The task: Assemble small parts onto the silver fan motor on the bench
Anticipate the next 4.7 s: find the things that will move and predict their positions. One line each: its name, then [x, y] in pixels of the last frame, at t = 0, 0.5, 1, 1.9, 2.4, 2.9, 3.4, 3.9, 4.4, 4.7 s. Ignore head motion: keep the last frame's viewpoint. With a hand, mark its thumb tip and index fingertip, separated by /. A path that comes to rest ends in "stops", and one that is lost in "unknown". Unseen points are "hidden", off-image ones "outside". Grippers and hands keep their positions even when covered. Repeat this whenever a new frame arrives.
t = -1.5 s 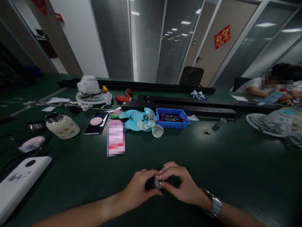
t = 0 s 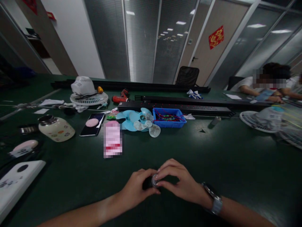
right hand: [158, 186]/[156, 181] [158, 180]/[157, 177] [157, 183]/[157, 180] [161, 180]/[165, 175] [177, 183]/[173, 171] [165, 182]/[164, 176] [153, 186]/[153, 179] [156, 197]/[154, 181] [154, 185]/[152, 181] [154, 187]/[163, 182]

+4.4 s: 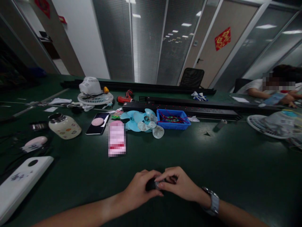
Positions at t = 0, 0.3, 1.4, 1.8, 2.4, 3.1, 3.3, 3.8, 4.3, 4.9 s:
left hand: [163, 197]/[164, 181] [163, 197]/[164, 180] [163, 198]/[164, 180] [163, 197]/[163, 180] [163, 197]/[163, 180] [163, 197]/[163, 181] [163, 197]/[163, 181] [162, 195]/[165, 172] [163, 195]/[167, 174] [163, 195]/[167, 173]
right hand: [157, 187]/[155, 183] [158, 188]/[166, 185] [158, 187]/[165, 189] [158, 188]/[155, 182] [158, 187]/[154, 181] [158, 185]/[154, 179] [159, 186]/[153, 180] stops

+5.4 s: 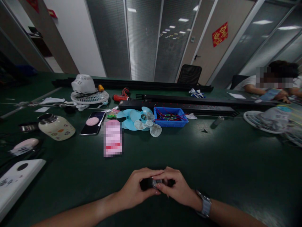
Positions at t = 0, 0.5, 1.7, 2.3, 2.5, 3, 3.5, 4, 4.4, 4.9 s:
left hand: [159, 193]/[164, 172] [160, 195]/[164, 172] [160, 196]/[153, 169] [160, 193]/[161, 174] [159, 194]/[161, 175] [159, 194]/[162, 174] [159, 194]/[161, 174] [160, 196]/[161, 173] [159, 196]/[161, 175] [159, 196]/[160, 177]
right hand: [155, 185]/[152, 181] [174, 174]/[171, 170] [188, 178]/[184, 174] [188, 179]/[184, 173] [188, 179]/[183, 173] [188, 179]/[184, 174] [186, 178]/[181, 173] [160, 182]/[157, 181] [157, 183]/[155, 182] [156, 185]/[156, 185]

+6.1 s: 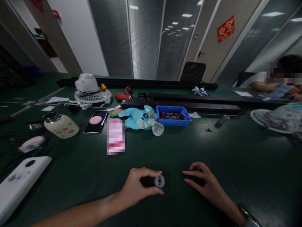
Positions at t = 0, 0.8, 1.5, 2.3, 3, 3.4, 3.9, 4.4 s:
left hand: [162, 196]/[162, 176] [162, 195]/[165, 173] [161, 194]/[164, 174] [159, 190]/[160, 183] [159, 190]/[147, 185] [159, 191]/[145, 188] [159, 191]/[145, 192] [158, 189]/[147, 192]
right hand: [187, 180]/[183, 172] [188, 180]/[186, 179] [189, 180]/[186, 181] [189, 180]/[187, 181] [188, 179]/[187, 179] [177, 183]/[178, 184] [163, 181]/[166, 186] [162, 183]/[164, 188]

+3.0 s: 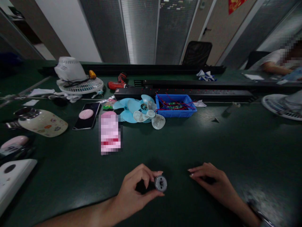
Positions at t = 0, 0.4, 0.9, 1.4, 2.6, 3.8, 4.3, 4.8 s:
left hand: [161, 194]/[147, 190] [160, 195]/[144, 194] [161, 195]/[145, 199] [159, 194]/[146, 199] [162, 195]/[155, 182] [162, 194]/[165, 174] stops
right hand: [193, 177]/[191, 177] [181, 185]/[182, 188] [165, 185]/[168, 191] [163, 188]/[166, 194] [164, 185]/[167, 183] [189, 177]/[189, 178] [188, 177]/[189, 180] [161, 185]/[161, 190]

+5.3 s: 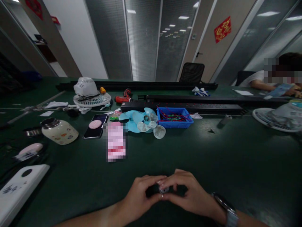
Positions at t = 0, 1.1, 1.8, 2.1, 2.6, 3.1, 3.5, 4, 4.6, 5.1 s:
small cylindrical silver fan motor: [162, 189] [160, 187] [159, 187] [160, 187] [160, 187] [160, 188] [160, 188] [161, 188] [163, 189] [166, 181]
left hand: [164, 198]/[167, 179] [166, 200]/[168, 179] [165, 200]/[167, 179] [165, 199]/[167, 179] [165, 200]/[167, 179] [165, 200]/[167, 179] [165, 200]/[167, 179] [167, 206]/[165, 179] [162, 192]/[168, 185] [156, 177]/[161, 175]
right hand: [162, 198]/[160, 190] [164, 195]/[163, 180] [163, 189]/[166, 189] [163, 191]/[167, 190] [163, 190]/[161, 187] [163, 189]/[164, 191] [163, 190]/[163, 192] [165, 194]/[166, 188] [167, 200]/[160, 181] [164, 191]/[165, 179]

